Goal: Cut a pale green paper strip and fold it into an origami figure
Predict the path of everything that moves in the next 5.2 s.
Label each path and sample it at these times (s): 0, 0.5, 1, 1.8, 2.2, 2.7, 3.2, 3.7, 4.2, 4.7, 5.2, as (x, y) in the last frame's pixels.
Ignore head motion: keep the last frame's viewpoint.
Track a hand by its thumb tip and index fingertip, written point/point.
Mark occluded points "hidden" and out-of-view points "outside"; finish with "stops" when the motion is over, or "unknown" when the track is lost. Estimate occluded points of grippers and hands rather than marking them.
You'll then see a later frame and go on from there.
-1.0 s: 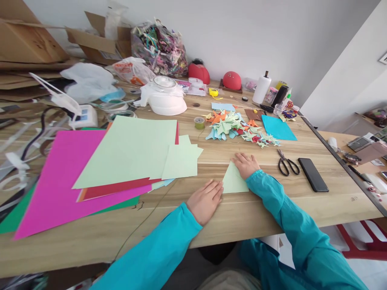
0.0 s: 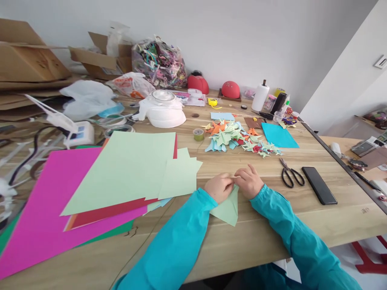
pale green folded paper: (228, 205) (230, 189) (227, 195) (216, 204) (219, 211) (215, 211) (215, 211) (228, 204) (233, 208) (236, 203) (237, 209)
left hand: (232, 183)/(233, 188) (219, 176)/(223, 180) (232, 181)/(232, 184) (225, 186)/(223, 194) (232, 196)/(228, 198) (229, 196)/(226, 200) (233, 191)/(231, 198) (237, 180)/(236, 183) (240, 181)/(239, 180) (239, 179)/(237, 185) (240, 186)/(238, 195)
right hand: (236, 180)/(234, 183) (246, 173)/(244, 175) (238, 181)/(236, 183) (244, 182)/(244, 187) (234, 192)/(234, 195) (238, 191)/(238, 194) (237, 187)/(238, 192) (234, 189)/(237, 194) (230, 193)/(241, 196) (238, 186)/(240, 191) (239, 182)/(244, 187)

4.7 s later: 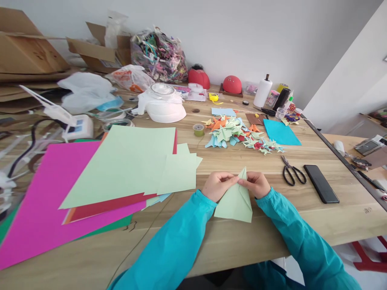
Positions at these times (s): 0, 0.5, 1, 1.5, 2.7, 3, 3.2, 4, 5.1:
pale green folded paper: (236, 201) (237, 206) (247, 189) (234, 208) (241, 212) (238, 213) (238, 210) (238, 206) (235, 216)
left hand: (239, 176)/(238, 183) (241, 183)/(239, 192) (232, 185)/(230, 193) (243, 189)/(236, 196) (242, 180)/(236, 185) (239, 178)/(236, 185) (237, 175)/(233, 182) (234, 171)/(231, 180) (243, 191)/(238, 195)
right hand: (238, 183)/(240, 188) (240, 179)/(245, 184) (256, 163)/(259, 169) (236, 184)/(242, 186) (238, 184)/(240, 184) (238, 186)/(240, 187) (238, 186)/(242, 188) (235, 187)/(237, 188) (240, 181)/(242, 183)

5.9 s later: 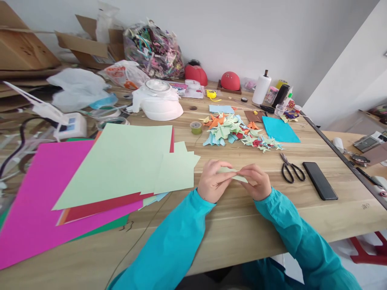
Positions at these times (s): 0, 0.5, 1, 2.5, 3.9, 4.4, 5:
left hand: (233, 176)/(239, 176) (224, 177)/(225, 179) (224, 178)/(223, 181) (224, 174)/(221, 178) (225, 174)/(223, 174) stops
right hand: (242, 180)/(237, 175) (238, 180)/(235, 182) (237, 181)/(235, 179) (237, 171)/(240, 176) stops

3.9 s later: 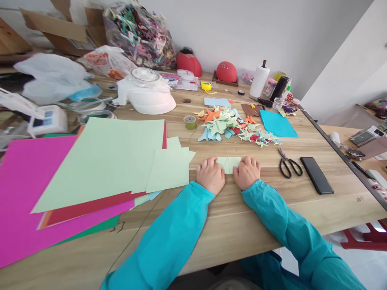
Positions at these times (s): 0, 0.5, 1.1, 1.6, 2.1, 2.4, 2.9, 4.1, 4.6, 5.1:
left hand: (221, 170)/(220, 170) (222, 171)/(220, 171) (221, 171)/(221, 169) (222, 174)/(230, 163) (220, 173)/(229, 163) (220, 173)/(229, 162) (221, 172)/(230, 163) (219, 174)/(222, 171) (225, 171)/(226, 171) (227, 168)/(228, 170)
right hand: (235, 168)/(239, 165) (235, 168)/(239, 166) (234, 168)/(239, 166) (234, 168)/(238, 166) (234, 178)/(232, 175) (239, 174)/(238, 177) (231, 176)/(230, 178) (233, 176)/(231, 178) (233, 171)/(230, 171) (233, 168)/(230, 170)

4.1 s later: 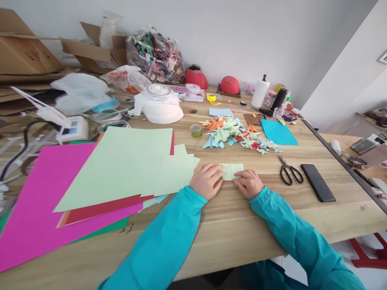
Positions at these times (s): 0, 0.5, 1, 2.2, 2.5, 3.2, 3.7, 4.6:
left hand: (222, 180)/(224, 177) (228, 177)/(229, 177) (229, 174)/(231, 176) (229, 175)/(232, 177) (229, 178)/(232, 179) (224, 175)/(229, 177) (223, 167)/(222, 167) (226, 178)/(228, 161)
right hand: (235, 181)/(233, 183) (235, 177)/(232, 177) (235, 173)/(232, 176) (235, 175)/(233, 178) (234, 176)/(231, 178) (241, 174)/(236, 174) (236, 174)/(233, 168) (242, 174)/(241, 172)

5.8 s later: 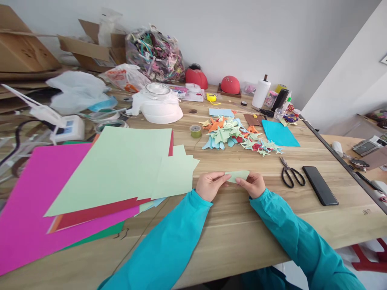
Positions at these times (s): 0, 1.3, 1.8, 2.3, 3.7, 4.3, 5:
left hand: (232, 177)/(232, 176) (233, 178)/(232, 179) (238, 185)/(233, 187) (233, 179)/(233, 182) (227, 170)/(225, 180) (225, 169)/(219, 182) (229, 173)/(221, 185)
right hand: (236, 180)/(236, 178) (231, 187)/(235, 184) (234, 186)/(237, 185) (232, 189)/(238, 187) (236, 180)/(244, 186) (237, 181)/(239, 188) (236, 181)/(240, 190)

